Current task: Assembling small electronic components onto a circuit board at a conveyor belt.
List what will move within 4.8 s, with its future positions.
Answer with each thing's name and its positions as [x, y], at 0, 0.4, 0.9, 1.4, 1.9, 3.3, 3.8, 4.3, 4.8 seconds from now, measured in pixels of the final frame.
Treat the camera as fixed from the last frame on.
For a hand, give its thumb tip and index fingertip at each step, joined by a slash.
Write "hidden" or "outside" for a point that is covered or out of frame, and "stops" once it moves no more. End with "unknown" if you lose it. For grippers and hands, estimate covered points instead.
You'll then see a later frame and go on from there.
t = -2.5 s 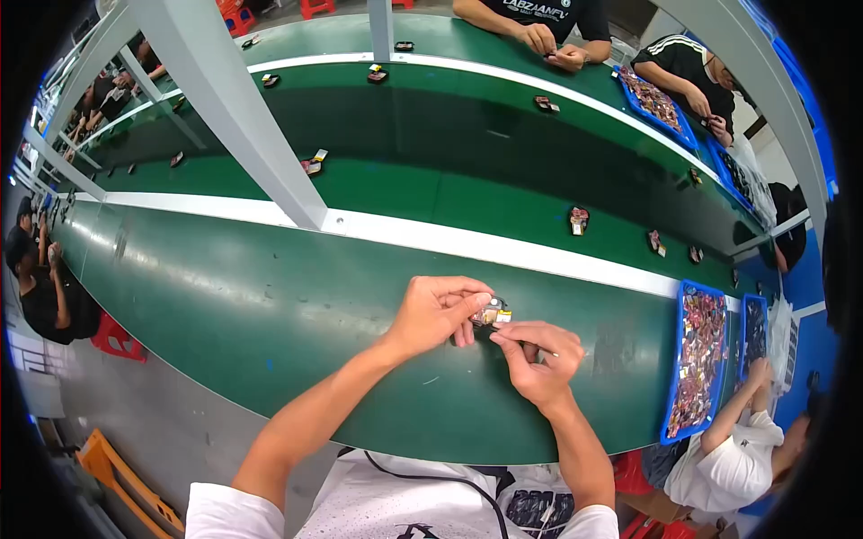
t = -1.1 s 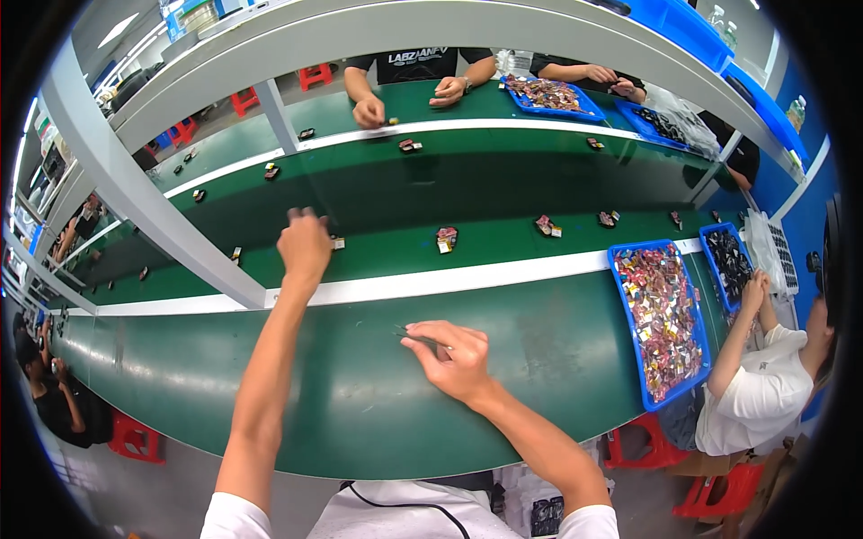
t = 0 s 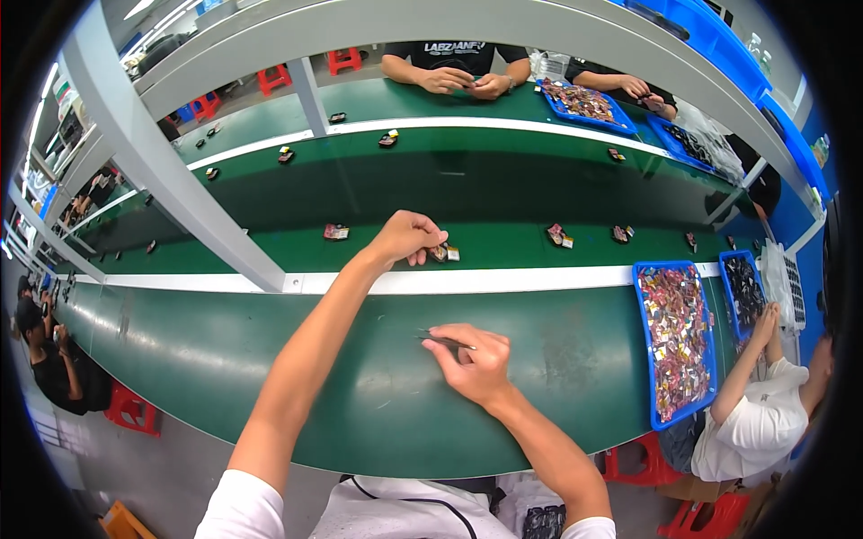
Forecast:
black tweezers: [445, 340] [467, 328] [471, 338] [468, 336] [468, 334] [471, 334] [476, 337] [472, 349] [471, 354]
small black circuit board module: [441, 251] [402, 323] [402, 338] stops
left hand: [446, 234]/[438, 243] [411, 310]/[409, 313] [420, 330]/[416, 328] [420, 333]/[418, 329] [421, 334]/[419, 329] [417, 333]/[425, 329] [412, 334]/[427, 324] stops
right hand: [431, 341]/[439, 336] [450, 334]/[457, 325] [447, 344]/[453, 339] [443, 345]/[450, 336] [444, 343]/[450, 335] [445, 345]/[449, 337] [448, 342]/[455, 335] [442, 348]/[450, 343] [442, 351]/[449, 346]

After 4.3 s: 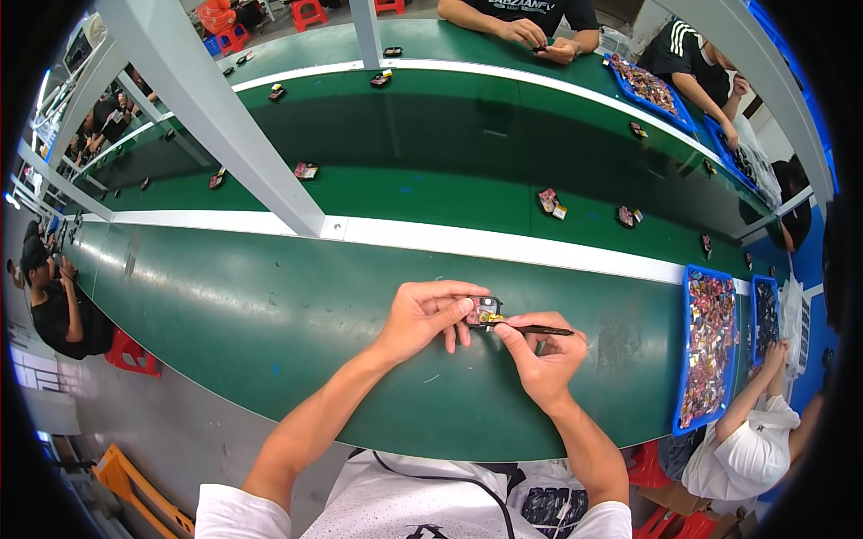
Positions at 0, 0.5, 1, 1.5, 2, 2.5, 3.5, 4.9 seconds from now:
black tweezers: [535, 329] [533, 334] [531, 328] [524, 331] [519, 335] [518, 342] [535, 317] [538, 308]
small black circuit board module: [484, 311] [485, 311] [480, 312] [476, 316] [472, 317] [472, 319] [455, 242] [310, 175]
small black circuit board module: [552, 203] [552, 203] [552, 203] [552, 203] [552, 203] [552, 203] [552, 203] [485, 318]
left hand: [469, 300]/[483, 291] [470, 302]/[485, 291] [468, 300]/[483, 292] [467, 302]/[480, 300] [466, 299]/[480, 299] [468, 302]/[480, 300] [445, 230]/[445, 224] [473, 299]/[472, 294]
right hand: [502, 324]/[513, 318] [501, 326]/[511, 323] [500, 324]/[509, 319] [493, 328]/[503, 323] [491, 332]/[499, 327] [489, 337]/[497, 335] [510, 311]/[522, 305] [508, 309]/[517, 306]

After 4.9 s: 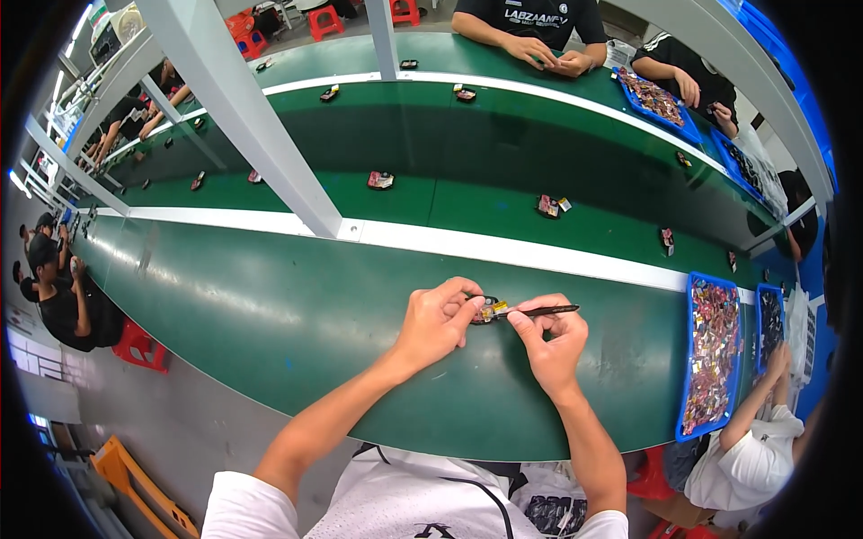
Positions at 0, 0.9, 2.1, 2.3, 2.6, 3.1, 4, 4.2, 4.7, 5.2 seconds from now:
black tweezers: [542, 311] [538, 311] [538, 328] [538, 328] [536, 332] [532, 337] [533, 332] [533, 335] [524, 347] [537, 308]
small black circuit board module: [488, 310] [482, 307] [483, 306] [483, 304] [482, 303] [480, 302] [483, 306] [483, 308] [487, 310] [502, 204]
left hand: [480, 301]/[480, 297] [483, 308]/[485, 299] [482, 300]/[495, 298] [481, 299]/[494, 298] [481, 299]/[493, 297] [479, 297]/[493, 296] [479, 299]/[492, 297] [480, 300]/[492, 300] [485, 310]/[490, 300] [505, 190]/[490, 171]
right hand: [514, 312]/[522, 309] [511, 315]/[518, 311] [510, 325]/[518, 323] [509, 325]/[518, 323] [508, 327]/[517, 325] [504, 330]/[512, 328] [504, 329]/[512, 324] [505, 331]/[512, 327] [495, 332]/[499, 335] [518, 304]/[530, 296]

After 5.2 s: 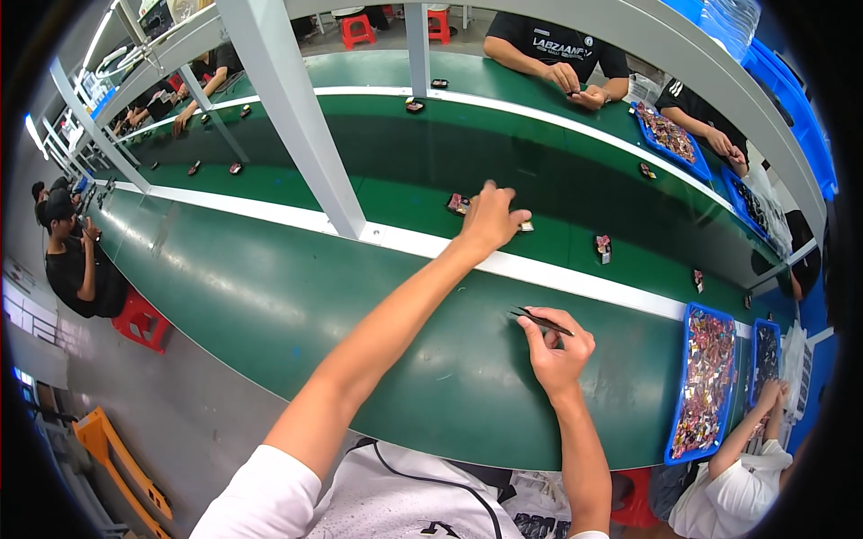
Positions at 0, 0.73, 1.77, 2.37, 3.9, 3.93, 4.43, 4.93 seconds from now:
black tweezers: [543, 322] [536, 323] [539, 330] [543, 327] [541, 341] [541, 340] [539, 341] [536, 347]
small black circuit board module: [519, 222] [439, 203] stops
small black circuit board module: [460, 203] [472, 231] [500, 304] [501, 306] [502, 315] stops
left hand: [521, 211]/[509, 193] [458, 223]/[451, 224] [495, 308]/[488, 306] [497, 314]/[493, 305] [495, 308]/[504, 307] [495, 309]/[503, 308] [494, 309]/[501, 307] [498, 316]/[500, 310]
right hand: [526, 317]/[537, 310] [516, 322]/[525, 317] [517, 329]/[524, 327] [519, 328]/[526, 323] [513, 337]/[521, 335] [514, 336]/[522, 335] [514, 337]/[523, 333] [510, 341]/[517, 338]

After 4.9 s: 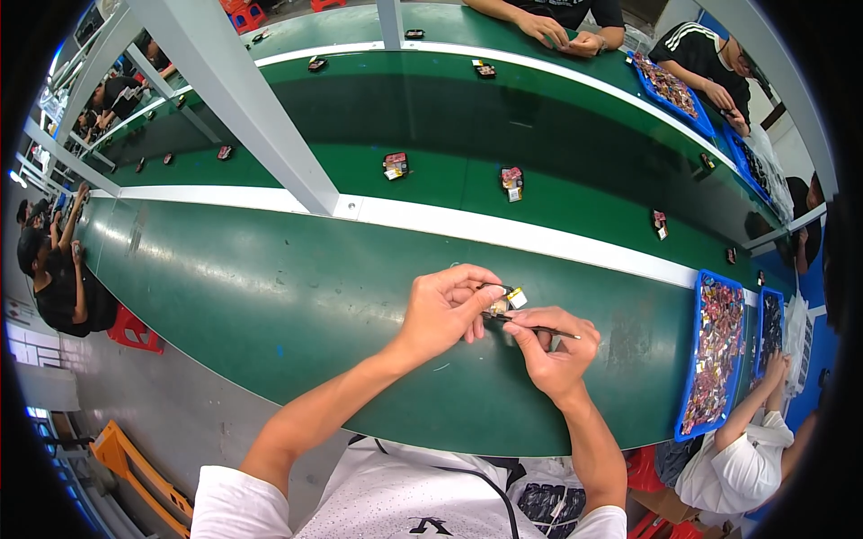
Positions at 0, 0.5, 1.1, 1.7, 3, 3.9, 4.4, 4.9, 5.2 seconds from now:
black tweezers: [541, 327] [538, 333] [533, 312] [522, 314] [539, 306] [542, 301] [545, 303] [542, 317] [546, 319]
small black circuit board module: [500, 305] [505, 309] [422, 159] [322, 159] stops
small black circuit board module: [511, 181] [511, 181] [511, 181] [487, 190] [483, 298] [483, 301] [489, 307] stops
left hand: [495, 292]/[498, 284] [495, 293]/[496, 286] [411, 142]/[401, 141] [462, 174]/[458, 171] [476, 286]/[470, 282] [476, 291]/[478, 277] [481, 293]/[487, 285] stops
right hand: [511, 322]/[519, 319] [509, 324]/[514, 324] [510, 308]/[521, 300] [500, 312]/[511, 303] [514, 305]/[524, 302] [511, 306]/[521, 299] [516, 309]/[525, 301] [510, 313]/[521, 310] [514, 313]/[525, 310]

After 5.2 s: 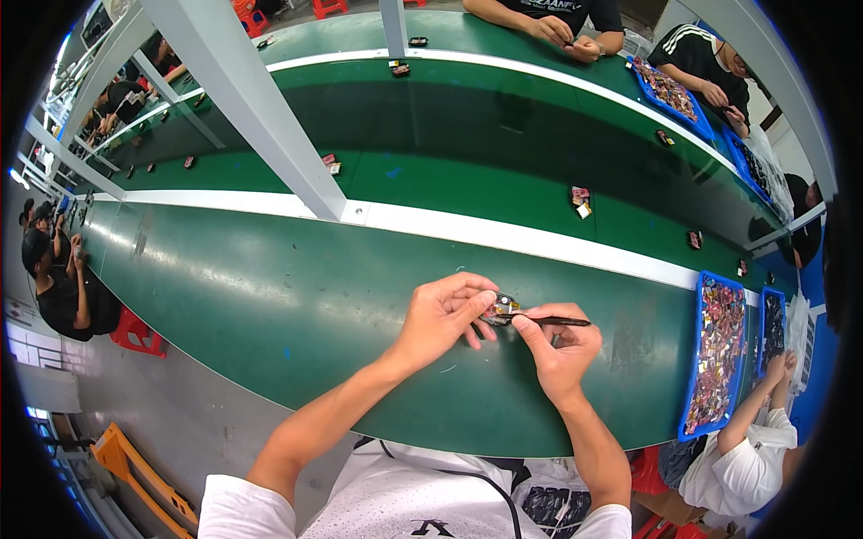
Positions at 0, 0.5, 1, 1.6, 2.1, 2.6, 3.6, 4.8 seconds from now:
black tweezers: [550, 321] [552, 322] [549, 327] [551, 326] [547, 329] [544, 333] [544, 326] [528, 335]
small black circuit board module: [502, 310] [504, 305] [502, 304] [502, 306] [499, 308] [497, 306] [495, 307] [482, 296]
left hand: [489, 295]/[496, 288] [488, 295]/[494, 285] [485, 293]/[495, 285] [484, 296]/[494, 286] [484, 297]/[494, 288] [483, 295]/[493, 287] [487, 306]/[493, 288] [474, 280]/[475, 272]
right hand: [519, 316]/[530, 312] [521, 321]/[532, 317] [517, 320]/[526, 319] [520, 320]/[529, 318] [515, 324]/[524, 321] [511, 327]/[522, 324] [513, 320]/[524, 316] [504, 327]/[513, 323]

